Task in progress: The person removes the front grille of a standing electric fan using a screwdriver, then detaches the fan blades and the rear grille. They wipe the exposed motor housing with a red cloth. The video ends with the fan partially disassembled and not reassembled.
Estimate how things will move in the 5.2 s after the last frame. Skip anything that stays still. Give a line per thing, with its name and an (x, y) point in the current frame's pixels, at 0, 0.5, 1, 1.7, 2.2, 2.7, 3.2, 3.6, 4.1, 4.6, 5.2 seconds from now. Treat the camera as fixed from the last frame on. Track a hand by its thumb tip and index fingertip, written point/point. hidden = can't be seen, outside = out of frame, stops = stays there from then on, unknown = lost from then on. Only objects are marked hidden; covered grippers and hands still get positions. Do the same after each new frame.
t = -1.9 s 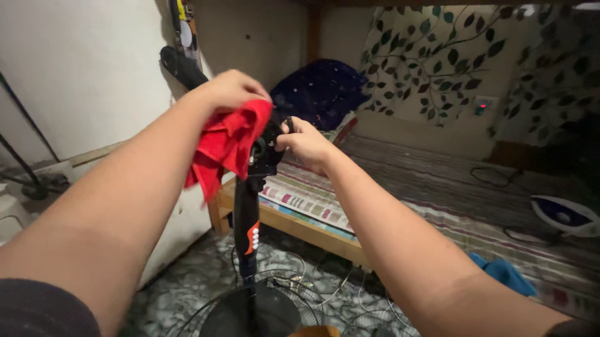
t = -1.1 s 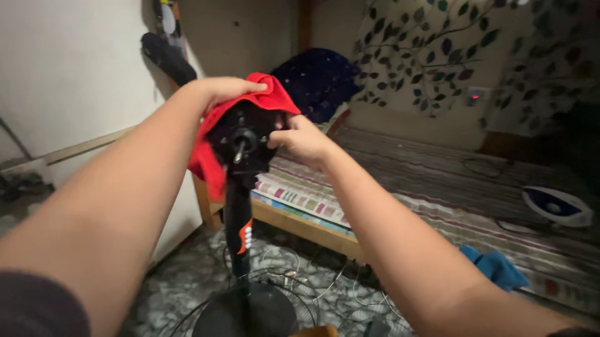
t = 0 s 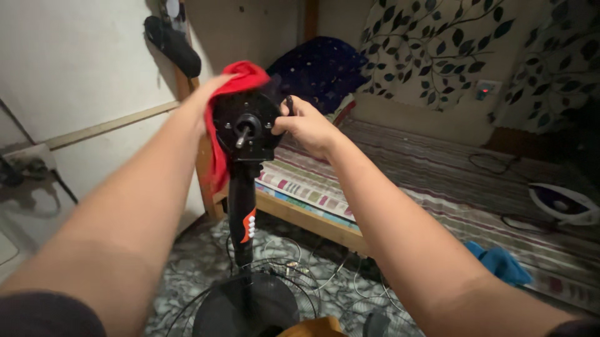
red cloth: (223, 98) (225, 133) (227, 155) (238, 186) (240, 183) (261, 201) (251, 223) (297, 192) (274, 146) (264, 63) (276, 99)
black standing fan: (246, 133) (254, 134) (259, 140) (249, 128) (240, 129) (244, 126) (250, 129) (250, 129) (246, 131) (255, 133) (251, 135)
left hand: (238, 71)/(251, 82) (214, 96)/(230, 94) (206, 149)/(213, 148) (261, 157)/(222, 147) (245, 170)/(226, 156) (253, 176)/(240, 170) (253, 193)/(236, 189) (304, 220)/(284, 195) (251, 86)/(248, 95) (262, 92)/(247, 88) (260, 91)/(249, 88)
right hand: (277, 126)/(287, 115) (279, 127)/(288, 117) (280, 129)/(282, 116) (271, 129)/(281, 115) (267, 127)/(278, 115) (268, 127)/(276, 114) (288, 179)/(300, 187) (305, 185)/(282, 188) (276, 126)/(255, 131) (274, 54)/(252, 68) (263, 77)/(252, 92)

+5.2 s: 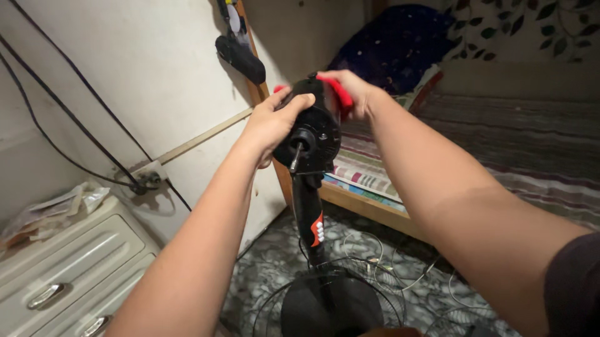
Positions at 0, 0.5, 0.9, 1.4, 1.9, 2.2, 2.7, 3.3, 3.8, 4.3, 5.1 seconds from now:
red cloth: (337, 95) (319, 69) (351, 80) (334, 181) (336, 172) (334, 185) (340, 260) (285, 198) (323, 184) (309, 199) (267, 174)
black standing fan: (308, 142) (315, 146) (317, 145) (312, 140) (314, 143) (313, 144) (306, 138) (316, 126) (319, 115) (322, 119) (326, 121)
left hand: (311, 98)/(304, 92) (315, 102)/(295, 95) (318, 100)/(292, 96) (307, 95)/(290, 95) (309, 97)/(291, 97) (311, 98)/(295, 98) (287, 99)/(281, 103) (266, 157)/(275, 152) (317, 157)/(310, 141) (298, 143)/(309, 138) (296, 171)/(290, 166)
right hand: (322, 75)/(312, 92) (334, 65)/(321, 80) (344, 67)/(340, 80) (331, 121)/(318, 139) (336, 158)/(323, 159) (343, 169)/(331, 164) (341, 237)/(338, 246) (359, 145)/(352, 152) (337, 164)/(335, 158) (322, 165)/(324, 168) (325, 166)/(325, 170)

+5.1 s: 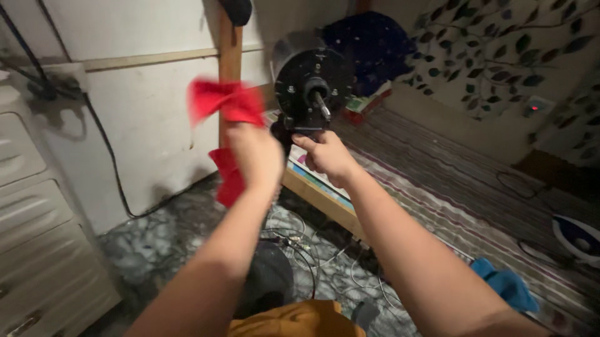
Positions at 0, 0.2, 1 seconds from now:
red cloth: (228, 126) (252, 149) (262, 156)
left hand: (261, 133)/(255, 127) (298, 165)/(282, 147) (267, 147)/(264, 134)

